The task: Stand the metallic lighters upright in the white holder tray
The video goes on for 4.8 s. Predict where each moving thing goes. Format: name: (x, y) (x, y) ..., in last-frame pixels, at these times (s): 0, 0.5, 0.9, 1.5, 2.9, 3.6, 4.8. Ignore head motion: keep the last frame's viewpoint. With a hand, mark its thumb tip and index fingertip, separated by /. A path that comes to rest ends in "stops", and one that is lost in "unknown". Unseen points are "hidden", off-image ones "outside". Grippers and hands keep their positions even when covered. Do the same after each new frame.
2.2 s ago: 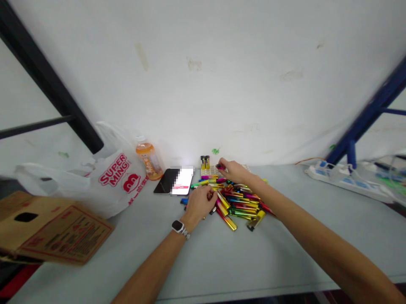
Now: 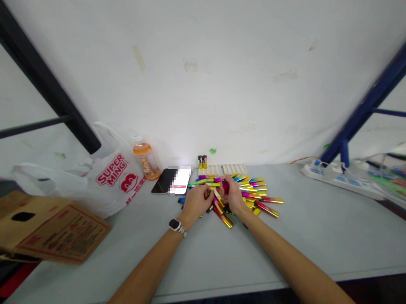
magenta and gold metallic lighter: (225, 187) (226, 186) (226, 187) (218, 178) (208, 162) stops
left hand: (213, 191)/(209, 198) (213, 191)/(209, 198) (213, 191)/(209, 198) (213, 191)/(209, 198) (211, 191)/(208, 197) (211, 191)/(207, 198) (214, 178)/(214, 184)
right hand: (226, 174)/(224, 193) (226, 177)/(223, 190) (227, 174)/(223, 190) (216, 178)/(217, 177) (212, 164)/(207, 155) (209, 178)/(209, 175) (217, 188)/(219, 191)

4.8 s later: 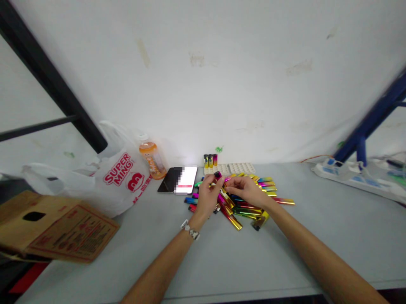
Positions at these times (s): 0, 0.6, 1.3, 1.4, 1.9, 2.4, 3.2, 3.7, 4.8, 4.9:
magenta and gold metallic lighter: (220, 178) (230, 181) (235, 184) (234, 183) (236, 184) (235, 184) (228, 165) (217, 158) (228, 176) (227, 177)
left hand: (223, 178)/(222, 184) (223, 190)/(223, 178) (225, 193)/(228, 195) (225, 193)/(228, 195) (226, 193)/(227, 196) (227, 194)/(228, 196) (226, 194)/(227, 196) (225, 195)/(228, 197) (222, 192)/(226, 188) (223, 192)/(226, 188)
right hand: (226, 189)/(227, 192) (225, 180)/(228, 191) (230, 183)/(232, 192) (231, 183)/(232, 192) (232, 184)/(233, 194) (230, 184)/(232, 192) (226, 164)/(226, 160) (216, 160)/(214, 158) (231, 181)/(226, 176) (230, 181)/(226, 176)

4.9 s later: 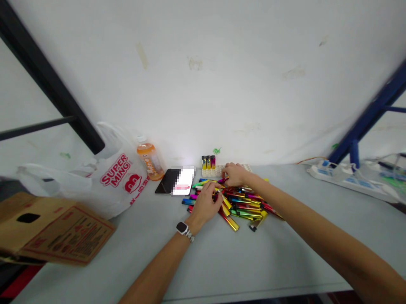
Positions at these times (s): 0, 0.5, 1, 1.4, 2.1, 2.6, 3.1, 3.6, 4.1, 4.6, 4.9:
magenta and gold metallic lighter: (225, 178) (218, 174) (233, 172) (238, 183) (236, 187) (237, 186) (236, 186) (234, 183) (230, 169) (218, 161) (217, 160)
left hand: (220, 193)/(223, 189) (221, 193)/(223, 189) (222, 193)/(224, 192) (223, 192)/(224, 194) stops
right hand: (227, 183)/(223, 178) (222, 177)/(220, 174) (229, 172)/(228, 173) (237, 172)/(234, 191) (234, 178)/(234, 192) (236, 173)/(233, 192) (233, 178)/(233, 191) (234, 173)/(224, 181) (225, 168)/(225, 168) (219, 160)/(218, 159) (218, 158)/(216, 159)

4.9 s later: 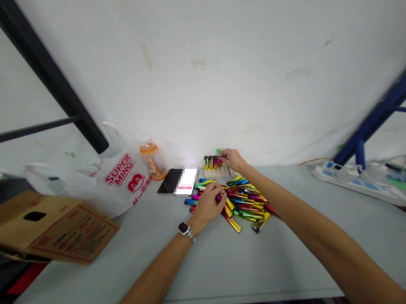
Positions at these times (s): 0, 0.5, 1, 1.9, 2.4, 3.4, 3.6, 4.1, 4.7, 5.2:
green and gold metallic lighter: hidden hidden hidden (227, 177) (229, 172) (241, 184) (240, 184) (242, 184) (241, 184) (234, 180)
right hand: (221, 159)/(218, 159) (221, 158)/(218, 158) (227, 166)/(221, 154) (233, 183)/(229, 178) (224, 173)/(224, 175) (234, 183)/(237, 193) (234, 182)/(237, 193) (234, 181)/(238, 195) (234, 182)/(237, 192) (230, 181)/(230, 181)

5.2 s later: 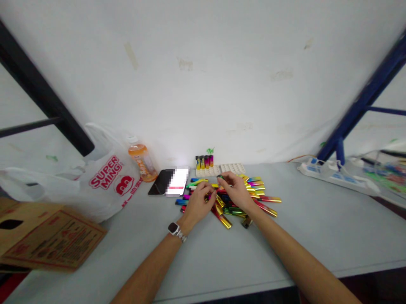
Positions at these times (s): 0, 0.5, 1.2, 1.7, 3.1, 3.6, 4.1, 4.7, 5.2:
green and gold metallic lighter: (221, 179) (217, 165) (212, 162) stops
gold metallic lighter: hidden hidden hidden hidden (216, 173) (215, 183) (227, 185) stops
left hand: (216, 192)/(216, 198) (215, 192)/(215, 198) (215, 192)/(214, 198) (215, 192)/(214, 198) (199, 178)/(203, 181) (216, 186)/(216, 183) (207, 183)/(209, 187) (208, 184)/(210, 189) (210, 185)/(211, 192)
right hand: (219, 180)/(218, 180) (218, 164)/(216, 161) (213, 160)/(211, 157) (215, 163)/(210, 157) (213, 179)/(218, 184) unknown

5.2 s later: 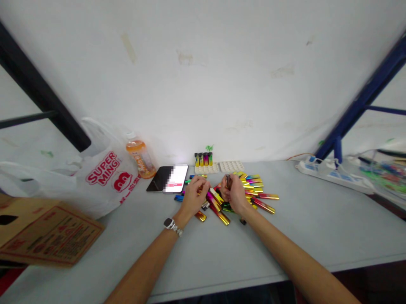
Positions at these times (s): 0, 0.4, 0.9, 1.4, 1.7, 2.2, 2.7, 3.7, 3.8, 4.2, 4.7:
gold metallic lighter: (228, 182) (227, 182) (224, 176) (222, 165) (218, 160) (216, 159) stops
left hand: (209, 182)/(210, 188) (209, 183)/(210, 189) (209, 183)/(210, 189) (208, 184)/(209, 190) (208, 184)/(209, 190) (206, 183)/(207, 189) (210, 190)/(205, 181) (223, 187)/(213, 177) (218, 185)/(207, 176) (200, 179)/(201, 173) (197, 187)/(200, 179)
right hand: (227, 175)/(224, 185) (226, 174)/(224, 186) (223, 170)/(221, 175) (219, 166)/(220, 164) (219, 159)/(217, 154) (215, 158)/(214, 157) (217, 158)/(214, 152) (220, 170)/(216, 166) (218, 173)/(215, 173) (210, 181)/(206, 178) (212, 182)/(213, 178)

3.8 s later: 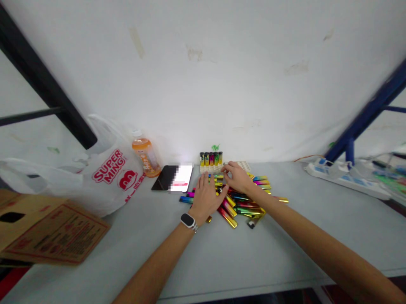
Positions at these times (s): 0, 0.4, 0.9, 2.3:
green metallic lighter: hidden (217, 175) (218, 173) (238, 180)
left hand: (226, 186)/(214, 175) (207, 179)/(208, 173) (204, 188)/(207, 179) (216, 190)/(214, 184)
right hand: (226, 173)/(222, 173) (217, 181)/(213, 178) (219, 182)/(220, 179) (239, 169)/(232, 185)

